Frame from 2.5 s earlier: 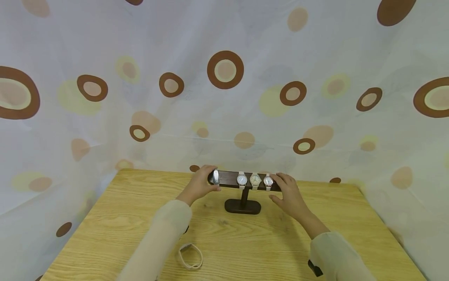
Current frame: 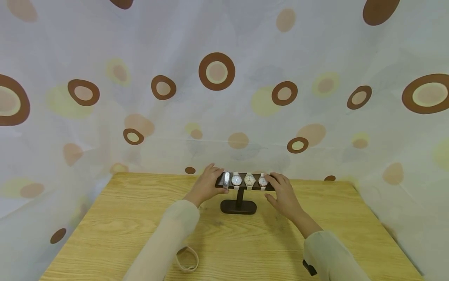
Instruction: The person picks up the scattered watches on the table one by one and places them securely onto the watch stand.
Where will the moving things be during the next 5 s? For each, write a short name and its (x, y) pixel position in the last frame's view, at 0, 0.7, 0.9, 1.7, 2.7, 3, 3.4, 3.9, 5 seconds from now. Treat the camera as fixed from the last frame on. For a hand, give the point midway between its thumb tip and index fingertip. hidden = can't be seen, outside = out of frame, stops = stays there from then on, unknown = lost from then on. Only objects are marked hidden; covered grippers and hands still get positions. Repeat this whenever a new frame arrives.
cream-strap watch with white dial: (187, 259) (187, 259) (187, 259) (187, 259) (189, 258) (194, 257) (208, 251) (222, 241) (231, 238)
left hand: (232, 179) (219, 179) (210, 182) (192, 228) (197, 237) (201, 236) (213, 230) (219, 223) (232, 231)
right hand: (268, 183) (267, 183) (267, 182) (260, 192) (201, 247) (203, 244) (212, 235) (223, 228) (236, 215)

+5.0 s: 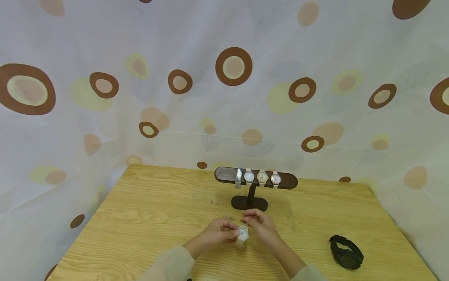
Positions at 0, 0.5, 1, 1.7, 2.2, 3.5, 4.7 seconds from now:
cream-strap watch with white dial: (243, 234) (243, 227) (245, 226) (251, 226) (265, 222) (298, 206) (300, 188)
left hand: (243, 227) (245, 222) (247, 222) (239, 214) (227, 203) (228, 175) (229, 174)
right hand: (248, 212) (247, 224) (249, 224) (254, 222) (268, 220) (299, 203) (300, 187)

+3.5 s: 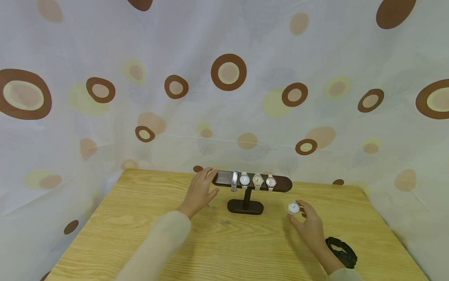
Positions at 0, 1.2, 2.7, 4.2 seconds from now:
cream-strap watch with white dial: (293, 208) (295, 191) (290, 184) (284, 184)
right hand: (294, 206) (295, 189) (290, 182) (285, 182)

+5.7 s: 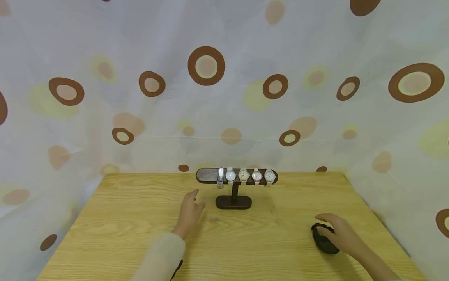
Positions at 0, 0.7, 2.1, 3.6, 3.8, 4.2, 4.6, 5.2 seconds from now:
black sports watch: (325, 240) (320, 240) (250, 236) (231, 227) (232, 228) (229, 229) (226, 230) (217, 220)
left hand: (208, 193) (226, 213) (244, 223) (232, 213) (233, 214) (237, 219) (236, 224) (226, 215)
right hand: (316, 220) (317, 234) (258, 222) (240, 221) (240, 221) (238, 222) (234, 223) (246, 212)

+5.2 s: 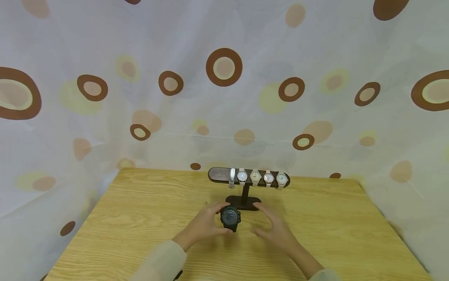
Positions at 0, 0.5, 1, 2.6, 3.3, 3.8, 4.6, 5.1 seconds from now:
black sports watch: (230, 218) (213, 206) (205, 199) (206, 176) (213, 176) (218, 175) stops
left hand: (236, 215) (221, 204) (214, 197) (213, 175) (218, 174) (224, 174) (224, 173) (218, 176)
right hand: (256, 213) (284, 192) (284, 181) stops

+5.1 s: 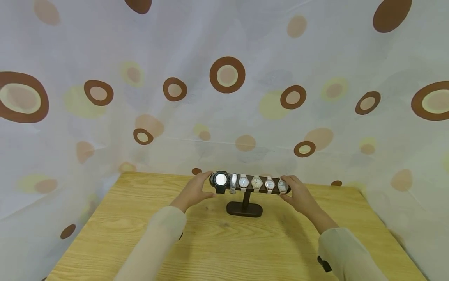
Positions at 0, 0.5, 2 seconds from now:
left hand: (219, 181) (210, 190) (215, 221)
right hand: (284, 184) (284, 185) (294, 225)

